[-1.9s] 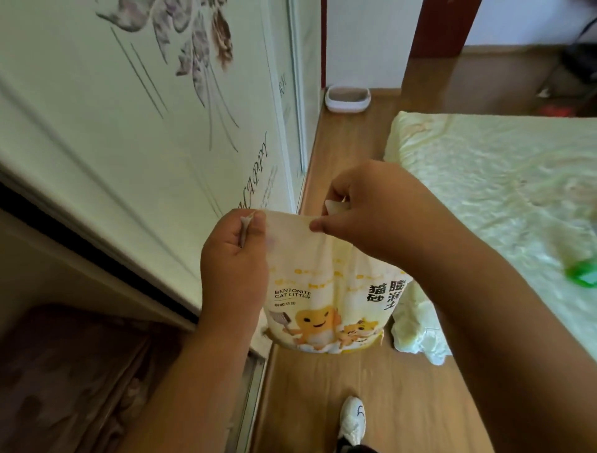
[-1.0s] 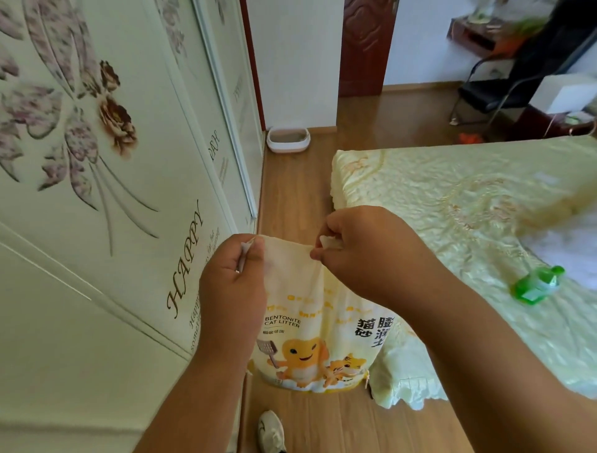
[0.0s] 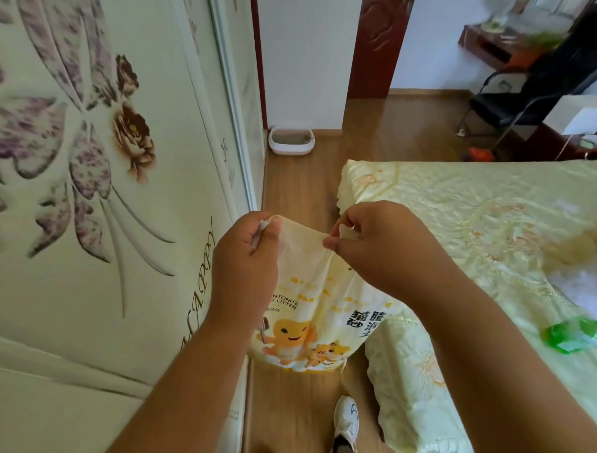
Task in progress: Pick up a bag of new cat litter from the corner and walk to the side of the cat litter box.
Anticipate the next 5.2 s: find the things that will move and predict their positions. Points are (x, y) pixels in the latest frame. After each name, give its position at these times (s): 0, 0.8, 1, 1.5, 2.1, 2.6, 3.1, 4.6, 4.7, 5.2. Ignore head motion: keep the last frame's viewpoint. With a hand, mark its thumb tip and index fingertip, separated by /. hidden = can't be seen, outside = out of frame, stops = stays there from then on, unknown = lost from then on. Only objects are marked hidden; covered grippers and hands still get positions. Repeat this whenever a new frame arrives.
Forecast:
yellow and white cat litter bag: (312, 301) (370, 178) (364, 159) (334, 120) (338, 90) (345, 74) (321, 56) (312, 26) (310, 25) (303, 23)
left hand: (270, 217)/(283, 222) (325, 133)/(336, 136) (329, 113)/(337, 119) (315, 80)/(321, 83) (315, 60)/(321, 60) (321, 49)/(326, 48) (307, 32)/(311, 36) (299, 11)/(302, 13) (297, 10)/(301, 10) (295, 9)/(297, 12)
right hand: (325, 237)/(336, 245) (367, 139)/(378, 145) (365, 122)/(377, 126) (341, 91)/(348, 95) (339, 67)/(346, 71) (342, 52)/(349, 57) (324, 38)/(330, 41) (311, 13)/(314, 14) (310, 11)/(312, 12) (306, 13)/(308, 14)

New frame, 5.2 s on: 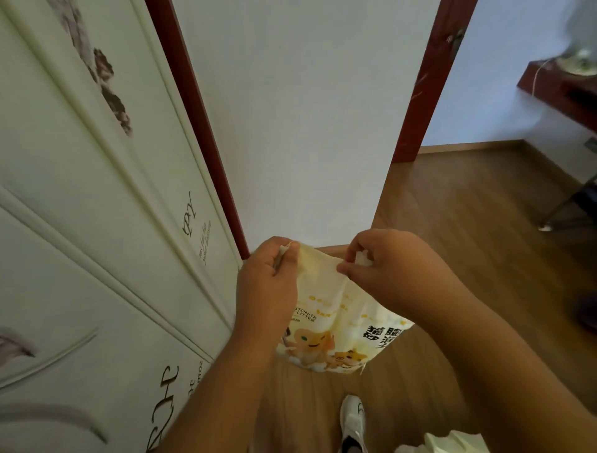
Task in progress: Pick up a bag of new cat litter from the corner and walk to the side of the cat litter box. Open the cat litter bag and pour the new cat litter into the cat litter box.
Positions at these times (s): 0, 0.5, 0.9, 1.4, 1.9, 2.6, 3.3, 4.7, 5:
yellow and white cat litter bag: (331, 313) (332, 240) (322, 226) (306, 239) (310, 270) (314, 297) (315, 294) (319, 295) (322, 296)
left hand: (290, 241)/(300, 252) (287, 196)/(296, 203) (285, 194)/(292, 199) (285, 223)/(289, 225) (296, 264)/(298, 266) (301, 285)/(302, 287) (303, 273)/(304, 269) (306, 278)/(310, 281) (321, 276)/(323, 266)
right hand: (338, 261)/(347, 265) (326, 200)/(332, 203) (318, 194)/(325, 197) (310, 222)/(316, 224) (318, 262)/(317, 260) (320, 284)/(320, 284) (319, 271)/(318, 267) (325, 277)/(328, 271) (326, 280)/(329, 271)

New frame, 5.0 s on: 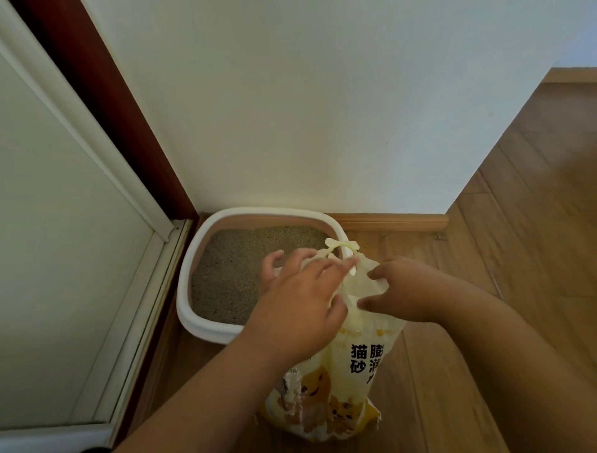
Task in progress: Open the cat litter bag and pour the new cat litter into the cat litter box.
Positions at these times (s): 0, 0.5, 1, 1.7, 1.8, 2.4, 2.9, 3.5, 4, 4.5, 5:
yellow and white cat litter bag: (336, 360) (336, 347) (321, 344) (316, 348) (317, 338) (286, 292) (273, 292) (295, 272) (330, 272) (331, 279) (327, 273)
left hand: (340, 289)/(351, 253) (391, 312)/(384, 309) (423, 319)/(390, 323) (350, 241)/(323, 283) (345, 219)/(320, 265) (335, 169)/(303, 220) (310, 162)/(274, 216) (232, 128)/(214, 186) (240, 172)/(256, 185) (243, 192)/(253, 204) (233, 189)/(243, 201)
right hand: (355, 301)/(366, 270) (381, 307)/(368, 265) (401, 309)/(377, 263) (367, 359)/(342, 286) (368, 363)/(344, 288) (360, 361)/(352, 293) (343, 363)/(334, 337) (373, 306)/(383, 298) (426, 283)/(419, 280) (413, 274)/(420, 273) (412, 275)/(424, 250)

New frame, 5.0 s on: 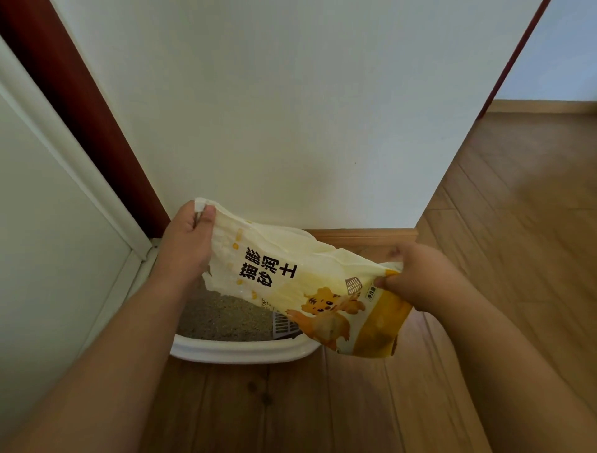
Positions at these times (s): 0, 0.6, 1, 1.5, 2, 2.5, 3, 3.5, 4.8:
yellow and white cat litter bag: (298, 280) (307, 277) (313, 275) (313, 274) (316, 275) (322, 271) (326, 272) (335, 263) (332, 257)
left hand: (210, 203)/(219, 214) (216, 219)/(228, 217) (220, 222)/(227, 221) (223, 224)/(230, 223) (227, 226)/(234, 226) (228, 230)/(237, 228) (235, 234)/(242, 230) (257, 259)/(239, 221) (248, 244)/(252, 218)
right hand: (376, 279)/(386, 257) (380, 264)/(390, 258) (385, 258)/(395, 250) (385, 257)/(394, 250) (388, 254)/(396, 248) (392, 243)/(403, 236) (393, 239)/(406, 232) (395, 233)/(409, 229) (380, 225)/(396, 213)

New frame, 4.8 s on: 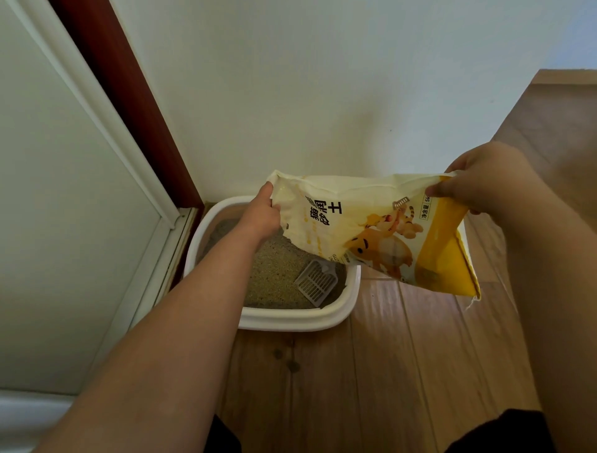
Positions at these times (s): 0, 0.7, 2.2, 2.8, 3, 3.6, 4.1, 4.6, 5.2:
yellow and white cat litter bag: (368, 224) (360, 228) (349, 233) (365, 240) (355, 243) (338, 245) (330, 257) (339, 254) (360, 277)
left hand: (279, 211)/(283, 185) (269, 217)/(273, 195) (254, 230)/(265, 211) (260, 243)/(282, 227) (251, 240)/(270, 227) (243, 212)/(253, 196) (251, 194)/(256, 176) (260, 187)/(266, 170) (292, 201)/(307, 181)
right hand: (427, 187)/(444, 177) (418, 183)/(435, 174) (409, 188)/(427, 180) (427, 191)/(444, 181) (416, 193)/(434, 184) (411, 218)/(422, 213) (393, 261)/(398, 256) (420, 264)/(412, 260) (316, 224)/(326, 189)

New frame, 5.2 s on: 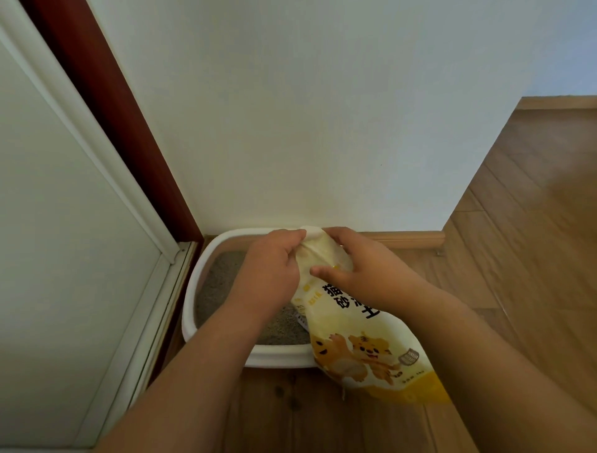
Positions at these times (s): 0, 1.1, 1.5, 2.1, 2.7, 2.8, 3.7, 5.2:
yellow and white cat litter bag: (354, 318) (348, 316) (358, 309) (379, 298) (381, 302) (382, 304) (398, 301) (406, 302)
left hand: (286, 244)/(300, 223) (282, 276)/(275, 238) (262, 276)/(258, 259) (295, 257)/(301, 261) (299, 249)/(304, 254) (302, 250)/(306, 254) (341, 264)/(342, 259) (388, 295)/(367, 270)
right hand: (310, 268)/(319, 231) (336, 252)/(345, 264) (356, 245)/(359, 248) (397, 233)/(417, 241) (421, 219)/(424, 224) (421, 220)/(424, 222) (455, 229)/(455, 234) (443, 272)/(436, 265)

